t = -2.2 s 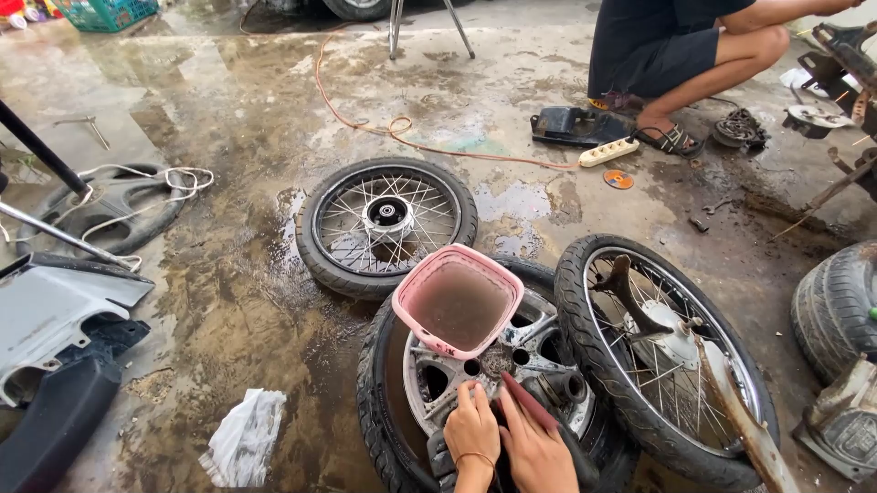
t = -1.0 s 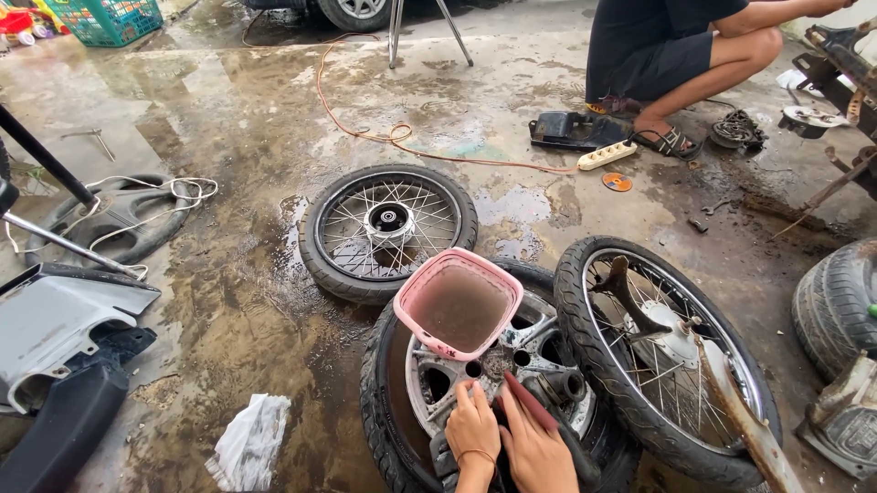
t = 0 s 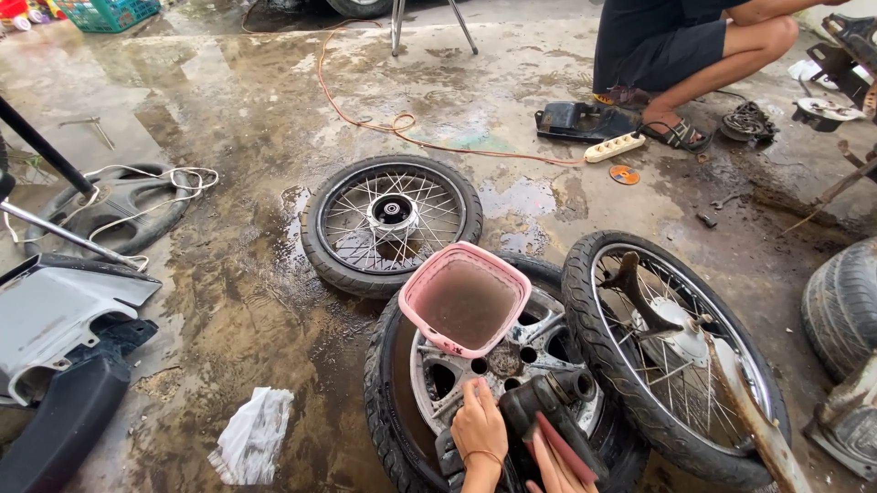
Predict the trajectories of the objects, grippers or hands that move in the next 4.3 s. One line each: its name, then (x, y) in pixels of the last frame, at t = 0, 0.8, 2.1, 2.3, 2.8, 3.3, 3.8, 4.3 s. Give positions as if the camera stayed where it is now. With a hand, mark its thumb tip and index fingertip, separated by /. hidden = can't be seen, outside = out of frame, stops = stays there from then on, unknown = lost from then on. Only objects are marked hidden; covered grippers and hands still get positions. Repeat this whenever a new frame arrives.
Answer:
folded red sandpaper: (565, 448) (563, 443) (558, 433) (543, 409) (565, 446) (533, 395) (545, 416) (584, 473)
black plastic air box with tube: (519, 441) (517, 439) (516, 439) (511, 442) (516, 443) (512, 459) (512, 457) (520, 454)
left hand: (482, 382)/(485, 385) (483, 380)/(486, 386) (484, 379)/(488, 389) (485, 380)/(489, 390) (485, 381)/(488, 393) (484, 384)/(489, 395) (489, 381)/(497, 396) (490, 384)/(503, 397)
right hand: (530, 469)/(534, 427) (523, 475)/(533, 431) (539, 454)/(528, 416) (529, 434)/(517, 395) (551, 470)/(536, 432) (505, 433)/(512, 390) (496, 473)/(519, 408) outside/(554, 453)

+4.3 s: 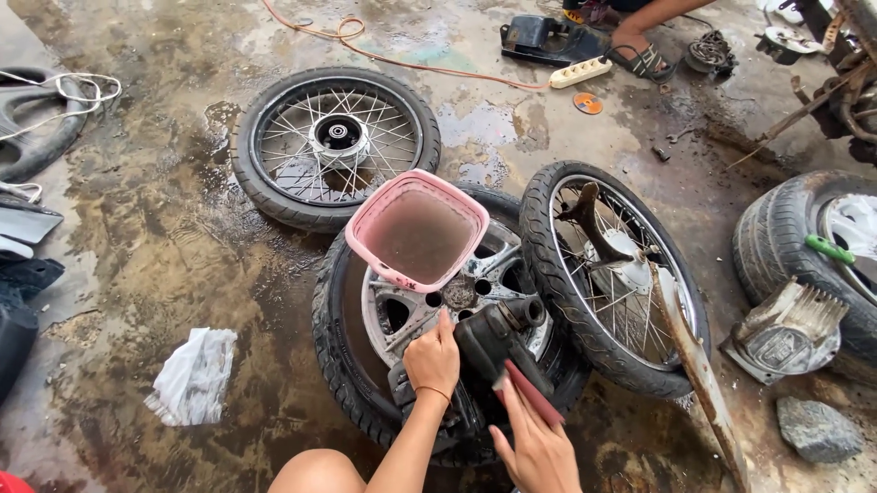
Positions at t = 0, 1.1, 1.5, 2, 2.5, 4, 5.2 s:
folded red sandpaper: (533, 393) (488, 323) (522, 385) (500, 343) (497, 331) (470, 249) (547, 392)
left hand: (445, 315)/(457, 327) (448, 311)/(454, 354) (452, 310)/(452, 356) (455, 313)/(459, 345) (455, 311)/(457, 346) (459, 328)/(462, 331) (467, 337)/(473, 328)
right hand: (492, 423)/(506, 377) (457, 355)/(465, 313) (482, 411)/(496, 369) (464, 369)/(475, 326) (460, 368)/(475, 320) (464, 282)/(444, 239) (531, 419)/(519, 381)

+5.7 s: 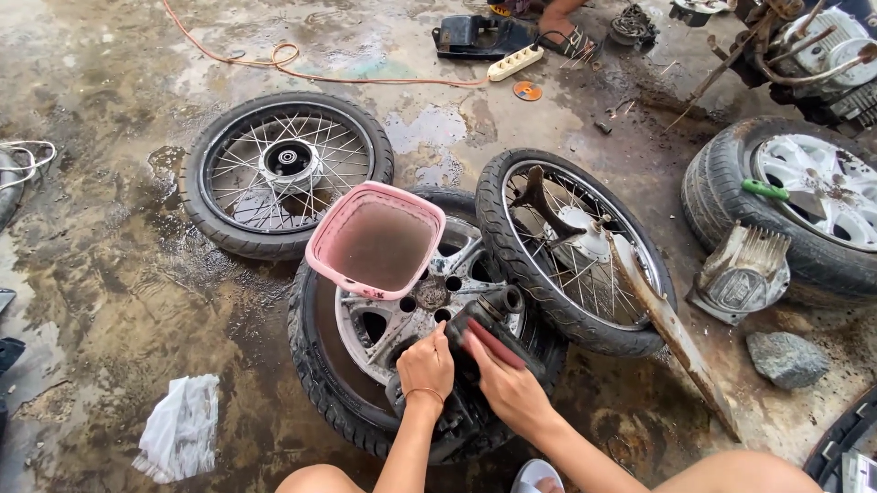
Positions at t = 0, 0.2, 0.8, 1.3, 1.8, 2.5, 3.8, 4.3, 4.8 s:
folded red sandpaper: (496, 345) (516, 368) (499, 348) (464, 314) (517, 372) (491, 343) (509, 361) (489, 339) (493, 341)
left hand: (437, 334)/(446, 323) (437, 334)/(446, 320) (436, 334)/(445, 321) (441, 330)/(446, 341) (442, 328)/(445, 320) (447, 327)/(444, 330) (442, 322)/(440, 341) (440, 324)/(439, 338) (445, 326)/(443, 334)
right hand: (489, 372)/(471, 338) (510, 391)/(485, 359) (490, 372)/(472, 339) (447, 332)/(443, 306) (485, 399)/(494, 359) (466, 373)/(466, 332) (490, 388)/(485, 351) (461, 369)/(464, 330) (471, 368)/(467, 334)

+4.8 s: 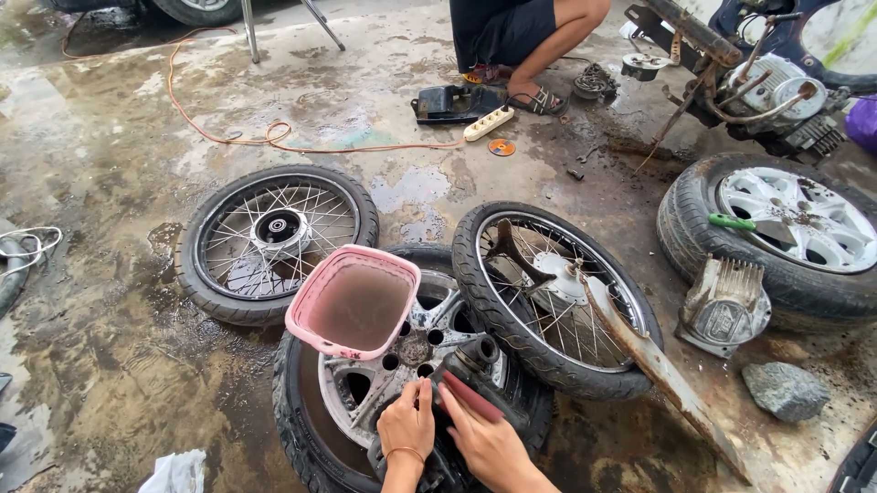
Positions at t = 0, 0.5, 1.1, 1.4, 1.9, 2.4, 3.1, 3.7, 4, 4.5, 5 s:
folded red sandpaper: (473, 397) (495, 420) (456, 387) (494, 422) (461, 390) (482, 408) (495, 422) (465, 394) (487, 416) (468, 399) (472, 391)
right hand: (453, 427)/(446, 391) (465, 451)/(463, 407) (438, 413)/(430, 378) (473, 452)/(464, 411) (448, 415)/(435, 383) (477, 432)/(455, 400) (479, 447)/(468, 410) (458, 421)/(440, 387) (475, 440)/(459, 407) (455, 424)/(441, 388) (467, 420)/(446, 382)

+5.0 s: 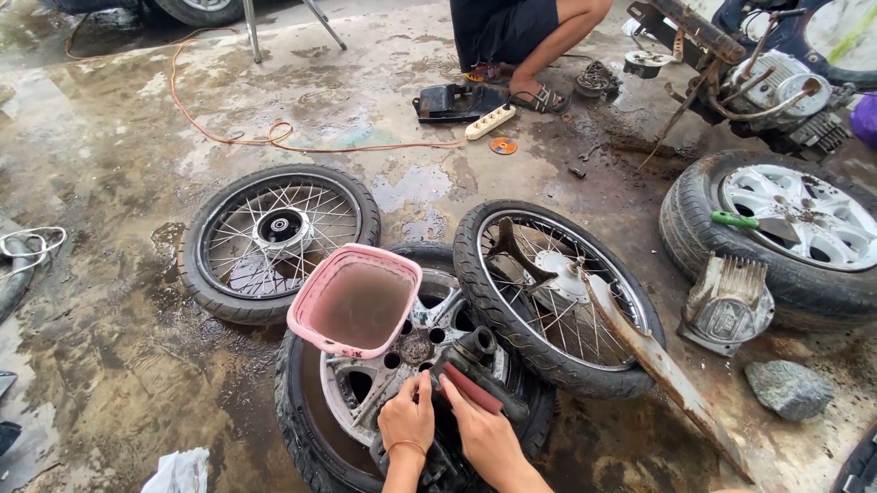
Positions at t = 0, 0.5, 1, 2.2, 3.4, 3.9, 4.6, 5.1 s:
folded red sandpaper: (473, 389) (476, 394) (491, 409) (471, 385) (493, 404) (453, 371) (452, 360) (485, 393)
right hand: (468, 417)/(447, 380) (467, 421)/(449, 386) (474, 431)/(462, 396) (443, 415)/(445, 373) (464, 436)/(463, 393) (441, 398)/(433, 367) (437, 392)/(432, 361) (463, 421)/(454, 384)

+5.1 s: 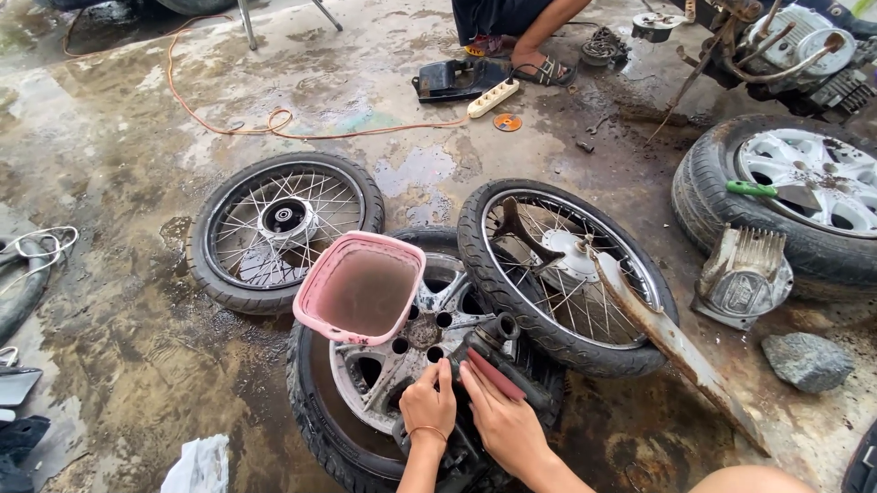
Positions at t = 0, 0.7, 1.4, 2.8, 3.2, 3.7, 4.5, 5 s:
folded red sandpaper: (495, 375) (484, 375) (470, 362) (464, 351) (514, 397) (457, 349) (488, 373) (485, 372)
right hand: (473, 403)/(463, 367) (460, 407)/(455, 369) (454, 392)/(443, 357) (452, 376)/(443, 345) (496, 418)/(487, 385) (444, 377)/(437, 343) (471, 398)/(461, 366) (472, 398)/(459, 363)

